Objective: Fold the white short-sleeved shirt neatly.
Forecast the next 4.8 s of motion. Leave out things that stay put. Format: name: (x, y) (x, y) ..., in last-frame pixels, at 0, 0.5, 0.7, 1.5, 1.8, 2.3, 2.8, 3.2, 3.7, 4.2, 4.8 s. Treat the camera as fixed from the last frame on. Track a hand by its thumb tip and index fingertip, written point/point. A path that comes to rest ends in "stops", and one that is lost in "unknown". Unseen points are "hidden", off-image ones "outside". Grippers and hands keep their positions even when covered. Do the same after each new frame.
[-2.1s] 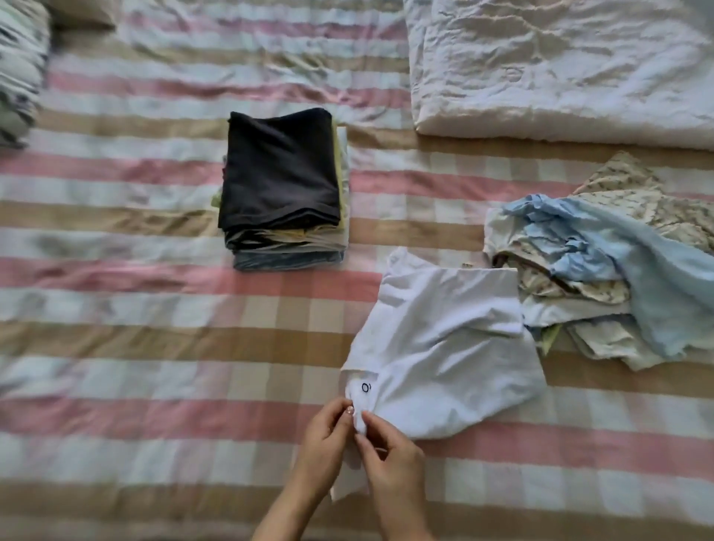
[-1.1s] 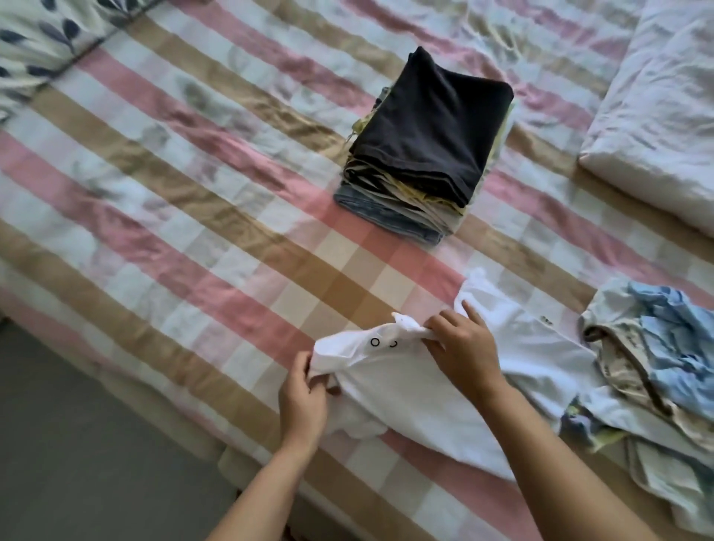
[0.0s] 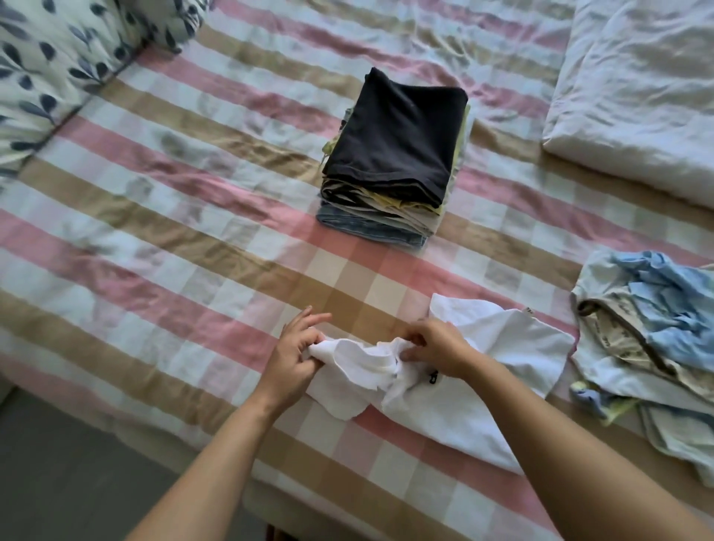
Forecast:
white short-sleeved shirt: (446, 390) (408, 338) (401, 357) outside (353, 510) (372, 428) (373, 418) (372, 419) (371, 420) (385, 425) (377, 414)
left hand: (323, 354)/(328, 357) (347, 252)/(342, 266) (311, 247)/(323, 261) unknown
right hand: (399, 351)/(411, 350) (588, 277)/(598, 265) (592, 349)/(595, 329) unknown

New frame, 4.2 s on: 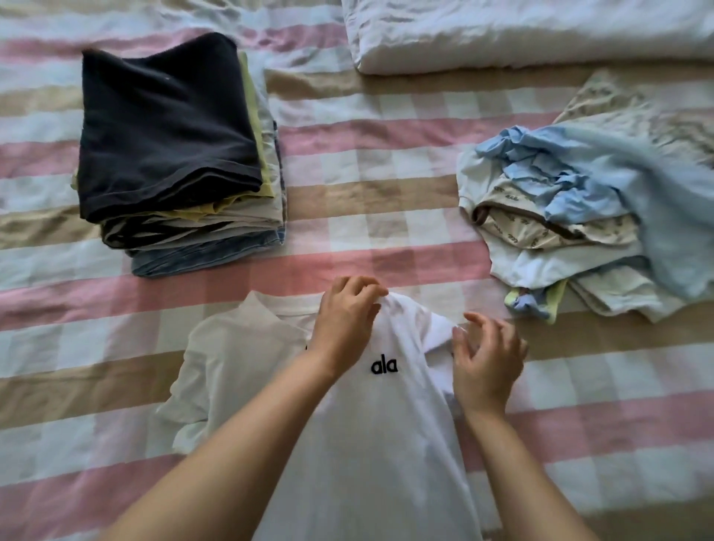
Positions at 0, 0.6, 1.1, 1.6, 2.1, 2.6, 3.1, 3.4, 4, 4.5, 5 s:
white short-sleeved shirt: (363, 446) (346, 444) (356, 453) (368, 452) (297, 384) (301, 398) (342, 447) (342, 447) (315, 434) (322, 441) (321, 448)
left hand: (374, 301)/(382, 289) (393, 291)/(390, 295) (388, 294)/(386, 285) (424, 334)/(434, 320) (484, 294)/(478, 292) (487, 297)/(479, 291) (284, 319)/(290, 308) (163, 388)/(160, 377) (83, 353)/(78, 363) (88, 365)/(77, 385) (72, 405)/(79, 404)
right hand: (456, 326)/(466, 317) (495, 300)/(496, 309) (478, 300)/(482, 292) (523, 351)/(526, 342) (520, 386)/(524, 403) (509, 386)/(519, 388) (357, 354)/(346, 350) (218, 343)/(212, 331) (181, 321)/(198, 322) (191, 315)/(212, 314) (179, 334)/(180, 322)

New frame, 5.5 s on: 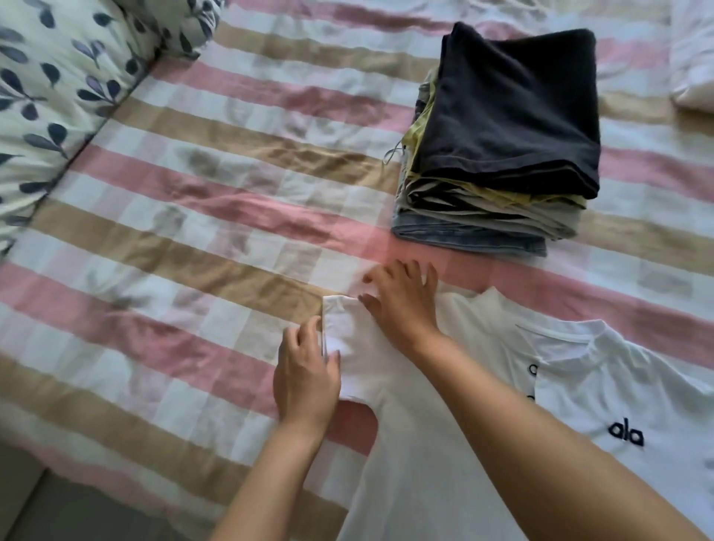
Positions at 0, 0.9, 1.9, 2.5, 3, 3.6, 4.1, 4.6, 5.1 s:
white short-sleeved shirt: (469, 469) (512, 421) (524, 425) (604, 432) (549, 435) (507, 424) (471, 407) (459, 402) (516, 419)
left hand: (336, 351)/(319, 317) (499, 251)/(480, 250) outside (693, 355)/outside (691, 371)/outside (436, 322)/(433, 294) (366, 304)/(338, 293) (346, 287)/(341, 296) (437, 349)/(446, 324)
right hand: (362, 289)/(368, 278) (643, 287)/(648, 294) outside outside (668, 439)/(661, 417) (516, 355)/(507, 333) (361, 273)/(353, 260) (349, 247)/(354, 245) (482, 289)/(472, 281)

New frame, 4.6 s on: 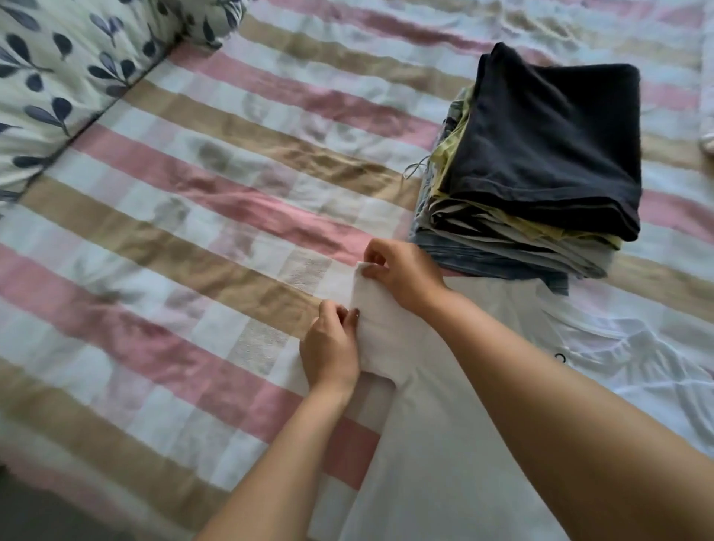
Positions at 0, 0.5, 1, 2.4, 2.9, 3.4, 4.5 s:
white short-sleeved shirt: (469, 446) (533, 475) (514, 485) outside (534, 538) outside outside
left hand: (353, 305)/(347, 313) (448, 385)/(460, 358) (482, 349)/(481, 297) (400, 449)/(423, 436) (398, 480)/(385, 459) (392, 495)/(414, 483) outside/(596, 538)
right hand: (360, 263)/(366, 261) (500, 323)/(493, 315) (501, 373)/(505, 331) outside outside outside outside

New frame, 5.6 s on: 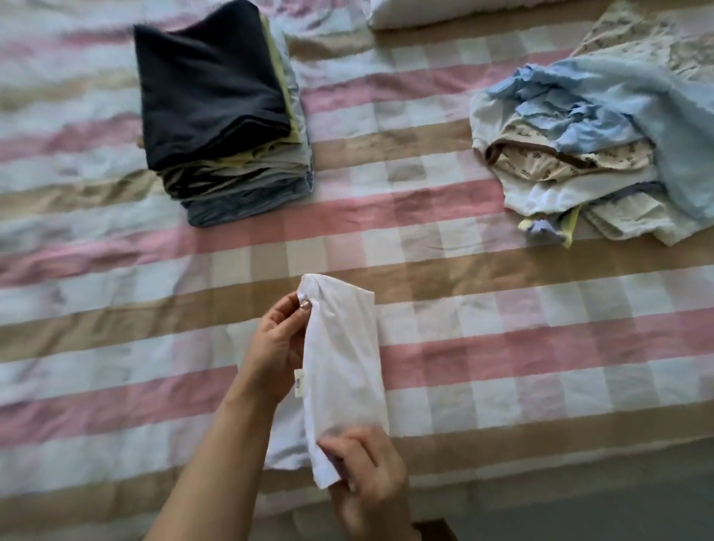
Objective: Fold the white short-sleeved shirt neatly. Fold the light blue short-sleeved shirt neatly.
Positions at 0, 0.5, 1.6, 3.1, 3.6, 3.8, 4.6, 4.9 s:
white short-sleeved shirt: (332, 374) (282, 384) (293, 406) (399, 98) stops
light blue short-sleeved shirt: (619, 117) (619, 117) (619, 117) (619, 117) outside outside (452, 309) (431, 329)
left hand: (313, 305)/(321, 297) (226, 349)/(225, 322) (253, 414)/(255, 405) (466, 170)/(474, 161) (573, 128)/(569, 129) (583, 111)/(596, 107) (338, 365)/(345, 358) (298, 386)/(296, 379)
right hand: (322, 437)/(325, 440) (264, 434)/(262, 407) (335, 399)/(338, 387) (517, 151)/(514, 144) (580, 147)/(591, 140) (592, 121)/(597, 125) (411, 383)/(412, 384) (410, 393)/(397, 386)

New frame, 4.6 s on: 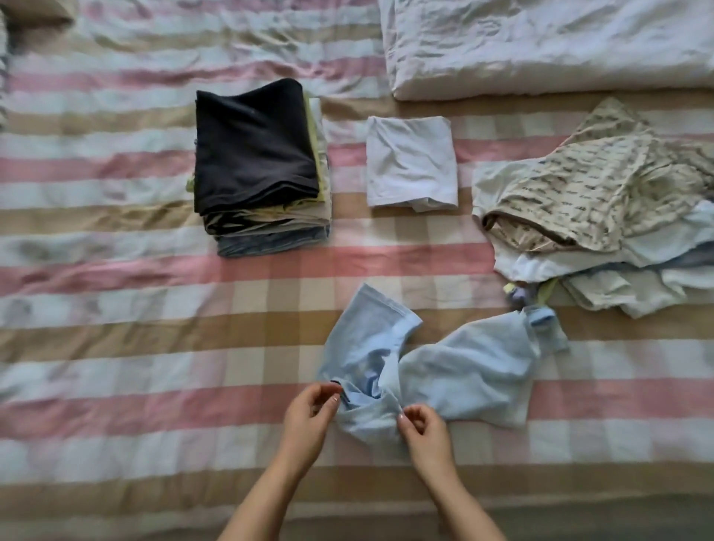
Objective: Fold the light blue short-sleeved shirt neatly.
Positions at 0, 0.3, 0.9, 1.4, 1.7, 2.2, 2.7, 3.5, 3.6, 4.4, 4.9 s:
light blue short-sleeved shirt: (435, 368) (420, 380) (407, 391) (379, 407) (341, 399) (360, 397) (356, 391) (343, 475) (348, 441) (368, 360) (370, 350)
left hand: (336, 398)/(343, 393) (299, 412)/(297, 405) (333, 455)/(335, 471) (307, 435)/(304, 428) (264, 352)/(268, 355) (291, 351)/(268, 371) (254, 372)/(255, 372) (193, 368)/(185, 392) (221, 347)/(216, 365) (284, 276)/(280, 271) (286, 298)/(269, 283)
right hand: (397, 420)/(398, 421) (395, 428)/(385, 421) (327, 389)/(312, 377) (338, 351)/(341, 346) (350, 335)/(356, 341) (360, 349)/(362, 351) (363, 328)/(367, 340) (495, 360)/(472, 383) (461, 332)/(461, 354) (447, 255)/(448, 261) (437, 288)/(450, 267)

